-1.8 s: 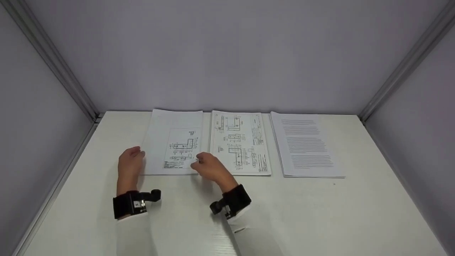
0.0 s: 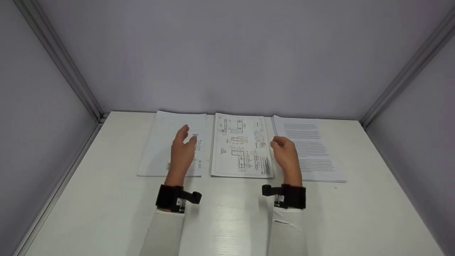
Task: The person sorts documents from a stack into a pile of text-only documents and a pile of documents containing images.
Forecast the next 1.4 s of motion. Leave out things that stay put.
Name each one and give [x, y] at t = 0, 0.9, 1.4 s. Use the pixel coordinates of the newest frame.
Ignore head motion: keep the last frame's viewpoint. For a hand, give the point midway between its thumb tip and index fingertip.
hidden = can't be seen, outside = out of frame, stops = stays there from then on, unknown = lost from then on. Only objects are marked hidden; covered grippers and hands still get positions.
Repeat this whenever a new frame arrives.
left hand: [192, 130] [218, 148] [219, 149]
right hand: [273, 138] [269, 148] [270, 148]

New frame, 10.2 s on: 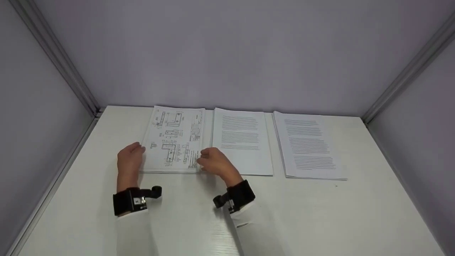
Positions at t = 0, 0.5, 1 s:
left hand: [142, 145] [141, 144] [140, 133]
right hand: [200, 156] [200, 156] [213, 144]

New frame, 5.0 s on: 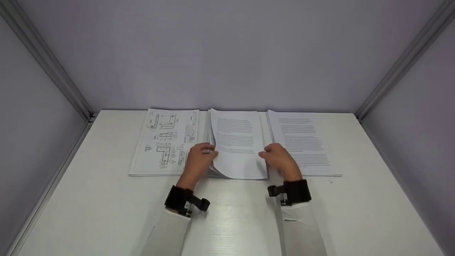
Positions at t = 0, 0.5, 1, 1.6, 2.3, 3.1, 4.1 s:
text sheet with two paragraphs: [237, 144] [238, 144] [240, 144] [240, 144] [244, 140] [241, 143] [245, 133]
left hand: [216, 148] [218, 149] [220, 147] [219, 145] [210, 145] [217, 147] [221, 140]
right hand: [263, 150] [263, 150] [263, 152] [267, 153] [274, 147] [270, 154] [274, 147]

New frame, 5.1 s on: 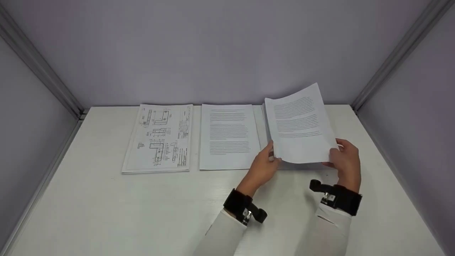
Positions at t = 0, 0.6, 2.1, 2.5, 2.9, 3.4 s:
left hand: [276, 148] [281, 158] [283, 163] stops

